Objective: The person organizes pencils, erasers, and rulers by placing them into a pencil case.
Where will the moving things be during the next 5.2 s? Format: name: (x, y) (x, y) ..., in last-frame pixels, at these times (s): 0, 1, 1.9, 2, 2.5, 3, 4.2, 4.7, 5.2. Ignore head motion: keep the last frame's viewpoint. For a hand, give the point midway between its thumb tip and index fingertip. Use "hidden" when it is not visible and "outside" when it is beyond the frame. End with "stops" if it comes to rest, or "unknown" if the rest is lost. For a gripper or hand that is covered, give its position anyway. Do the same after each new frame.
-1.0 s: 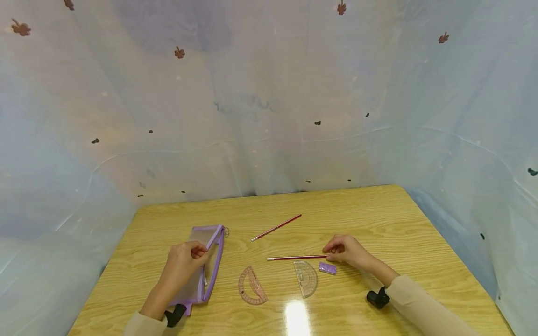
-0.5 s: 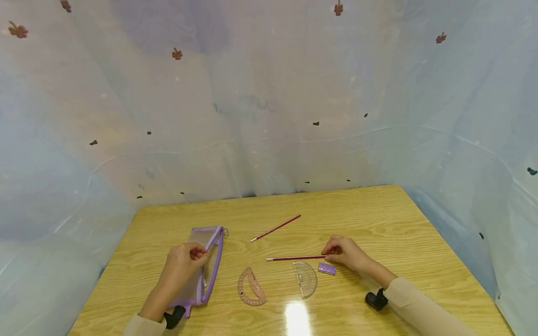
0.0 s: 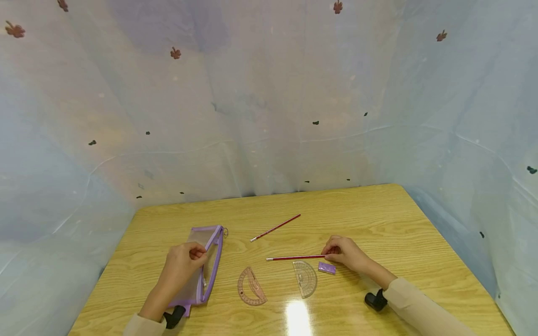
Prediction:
red pencil: (297, 257) (298, 255) (293, 250) (293, 249) (288, 248) (282, 247) (269, 244) (262, 244) (256, 245)
right hand: (321, 257) (322, 254) (317, 250) (316, 250) (310, 249) (306, 248) (292, 244) (284, 245) (277, 247)

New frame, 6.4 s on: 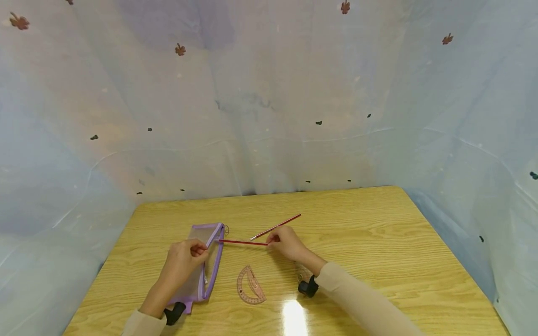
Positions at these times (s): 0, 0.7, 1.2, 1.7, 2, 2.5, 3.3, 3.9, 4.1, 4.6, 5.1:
red pencil: (244, 242) (234, 243) (230, 244) (228, 241) (228, 241) (227, 241) (222, 244) (219, 246) (218, 247) (216, 250) (213, 253)
right hand: (263, 246) (253, 247) (248, 249) (244, 249) (242, 249) (239, 250) (230, 254) (224, 259) (223, 259) (220, 262) (215, 267)

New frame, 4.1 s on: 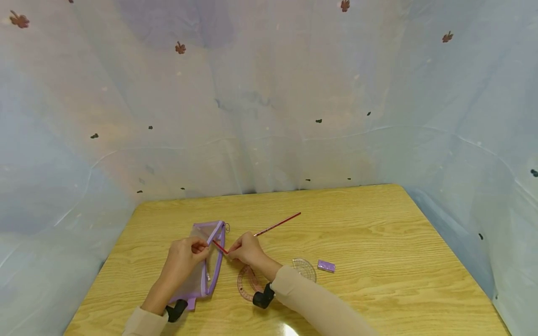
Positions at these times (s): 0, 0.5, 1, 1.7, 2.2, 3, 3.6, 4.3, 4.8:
red pencil: (219, 245) (216, 248) (214, 251) (212, 256) (210, 258) (208, 262) (210, 268) stops
right hand: (224, 258) (220, 261) (216, 265) (212, 268) (209, 270) (208, 268) (212, 264) (222, 254) (232, 249)

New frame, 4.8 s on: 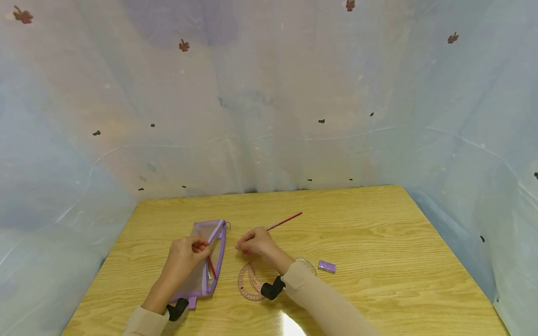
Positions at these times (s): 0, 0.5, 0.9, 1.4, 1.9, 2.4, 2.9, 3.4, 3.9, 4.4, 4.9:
right hand: (233, 248) (245, 241) (256, 237) (264, 232) (273, 227) (277, 224) (283, 222) (286, 220) (288, 218) stops

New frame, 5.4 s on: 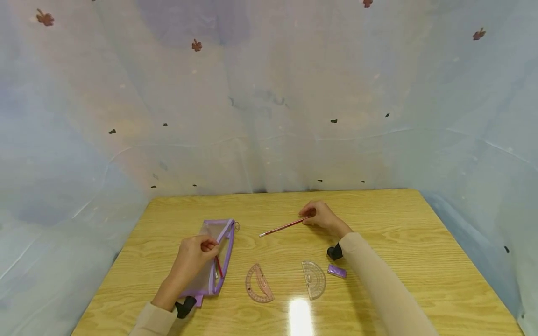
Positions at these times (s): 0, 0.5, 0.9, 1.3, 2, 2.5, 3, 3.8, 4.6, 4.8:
red pencil: (286, 226) (284, 226) (284, 225) (284, 226) (284, 226) (284, 226) (284, 226) (280, 227) (271, 232) (268, 232)
right hand: (298, 219) (298, 220) (297, 221) (298, 221) (298, 222) (299, 222) (300, 221) (297, 222) (290, 227) (288, 227)

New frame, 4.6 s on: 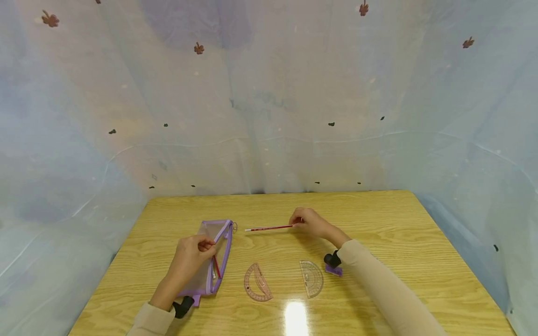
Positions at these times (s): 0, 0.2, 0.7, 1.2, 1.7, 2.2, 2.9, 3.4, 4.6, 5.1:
red pencil: (272, 228) (269, 228) (264, 230) (258, 230) (252, 232) (247, 234) (240, 235) (236, 235) (230, 240) (225, 243)
right hand: (288, 226) (286, 227) (281, 228) (274, 230) (267, 232) (262, 235) (252, 237) (246, 239) (234, 247) (227, 250)

